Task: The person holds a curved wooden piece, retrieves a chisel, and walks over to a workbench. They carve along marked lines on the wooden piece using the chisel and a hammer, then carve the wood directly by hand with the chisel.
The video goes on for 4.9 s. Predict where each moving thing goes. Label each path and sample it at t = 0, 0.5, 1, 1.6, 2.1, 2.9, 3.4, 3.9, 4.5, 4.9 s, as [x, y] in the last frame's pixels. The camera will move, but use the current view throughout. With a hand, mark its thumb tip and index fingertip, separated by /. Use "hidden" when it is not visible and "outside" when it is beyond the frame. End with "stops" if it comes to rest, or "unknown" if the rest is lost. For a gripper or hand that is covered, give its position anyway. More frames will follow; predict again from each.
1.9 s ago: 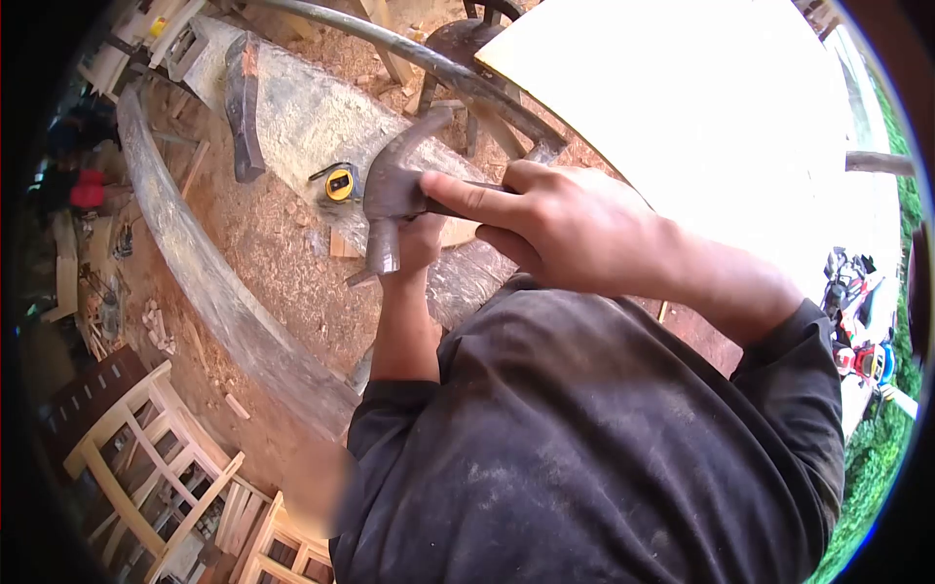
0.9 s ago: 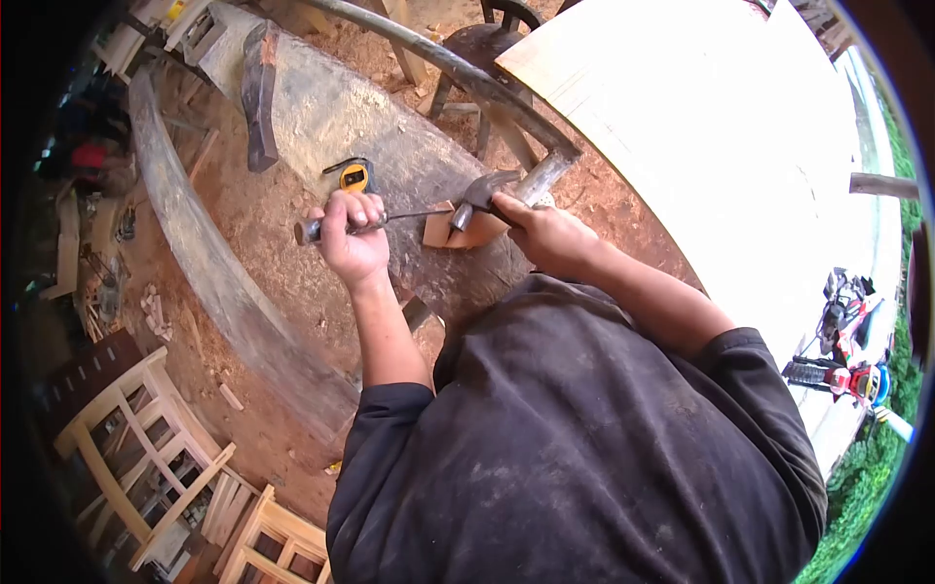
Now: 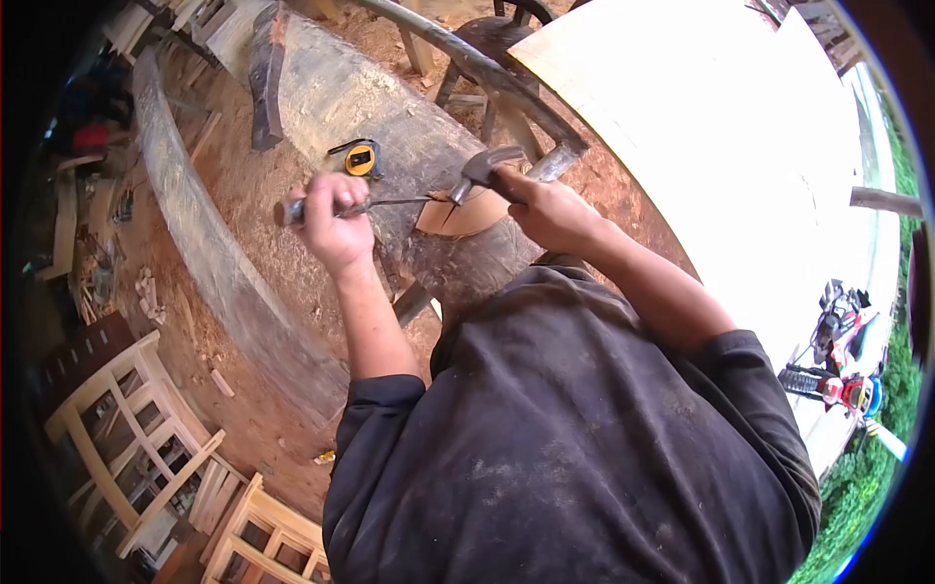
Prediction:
claw hammer: [503, 182] [523, 160] [512, 96] [464, 186] [447, 208] [488, 220] [512, 216] [563, 164] [552, 114] [539, 74]
wooden-handled chisel: [348, 209] [397, 186] [413, 190] hidden hidden [386, 194] [355, 195] [404, 184] [423, 185] [420, 184]
left hand: [317, 177]/[329, 205] [406, 151]/[384, 176] [437, 162]/[414, 181] [454, 166]/[445, 154] [441, 177]/[436, 188] [391, 156]/[395, 177] [353, 160]/[352, 194] [418, 149]/[398, 175] [443, 154]/[426, 178] [445, 151]/[424, 178]
right hand: [519, 205]/[507, 167] [530, 189]/[525, 130] [532, 143]/[512, 26] [506, 214]/[463, 153] [507, 248]/[451, 170] [509, 247]/[490, 210] [528, 236]/[511, 182] [558, 183]/[558, 131] [559, 149]/[551, 76] [557, 120]/[543, 32]

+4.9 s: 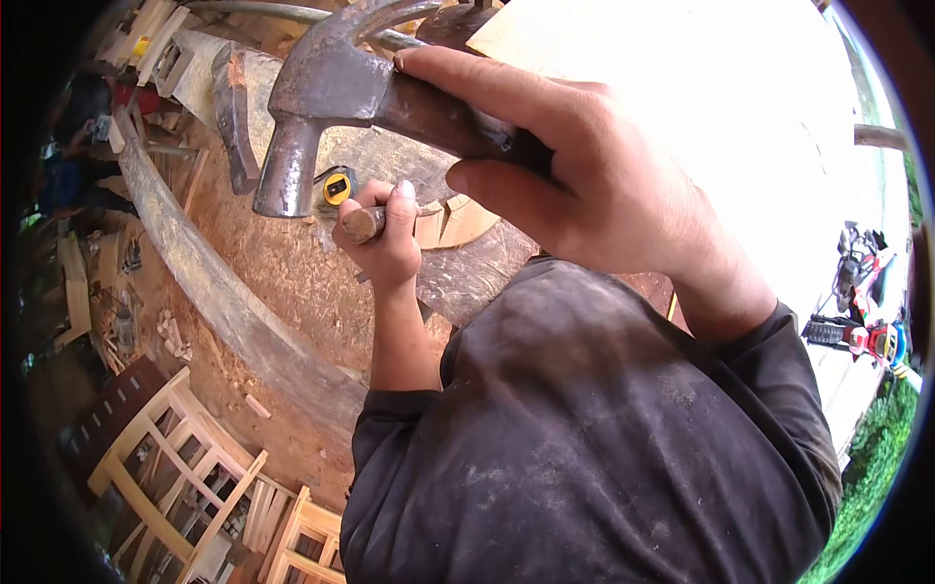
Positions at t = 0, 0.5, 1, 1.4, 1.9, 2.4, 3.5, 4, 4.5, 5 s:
claw hammer: [435, 117] [404, 185] [421, 214] [420, 213] [477, 208] [520, 179] [387, 241] [573, 210] [572, 223] [529, 193]
wooden-handled chisel: [383, 220] [381, 223] [383, 223] [385, 223] [386, 224] [362, 225] hidden [329, 232] [413, 230] hidden
left hand: [401, 181]/[386, 213] [415, 186]/[400, 184] [410, 185]/[393, 166] [402, 187]/[398, 189] [399, 187]/[395, 213] [373, 189]/[365, 214] [396, 197]/[385, 182] [346, 196]/[352, 224] [431, 242]/[403, 236] [454, 249]/[419, 223]
right hand: [472, 159]/[424, 67] [478, 211]/[410, 143] [476, 218]/[423, 181] [476, 234]/[425, 176] [501, 229]/[476, 186] [519, 193]/[513, 142] [480, 261]/[395, 192] [557, 220]/[560, 196] [571, 240]/[574, 214] [503, 192]/[516, 168]

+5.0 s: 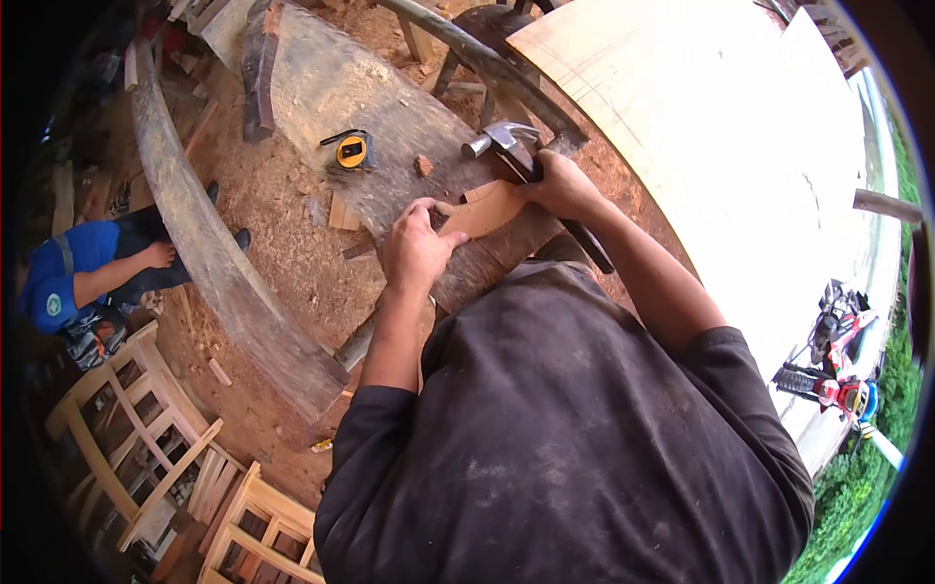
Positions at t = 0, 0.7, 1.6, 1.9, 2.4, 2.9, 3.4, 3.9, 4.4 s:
claw hammer: [544, 190] [670, 171] [674, 162] stops
wooden-handled chisel: hidden hidden [535, 132] [478, 135] [463, 133] [468, 154] [501, 185] [544, 225] [534, 223]
left hand: [460, 232]/[430, 200] [445, 223]/[430, 192] [461, 211]/[433, 189] [464, 222]/[442, 217] [462, 219]/[443, 199] [463, 220]/[446, 193] [462, 216]/[449, 212] [455, 207]/[445, 193] [455, 209]/[445, 198]
right hand: [518, 185]/[534, 165] [652, 153]/[666, 143] [508, 138]/[512, 118] [459, 143]/[460, 124] [444, 132]/[457, 94] [452, 134]/[462, 113] [514, 209]/[500, 168] [574, 240]/[559, 208] [570, 244]/[550, 205]

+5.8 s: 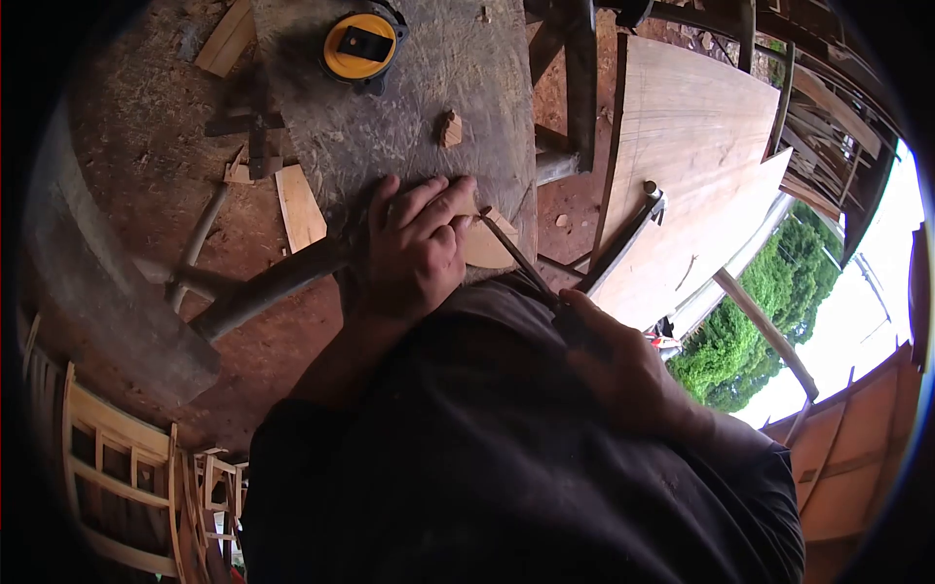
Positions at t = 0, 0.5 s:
wooden-handled chisel: [552, 296] [538, 265]

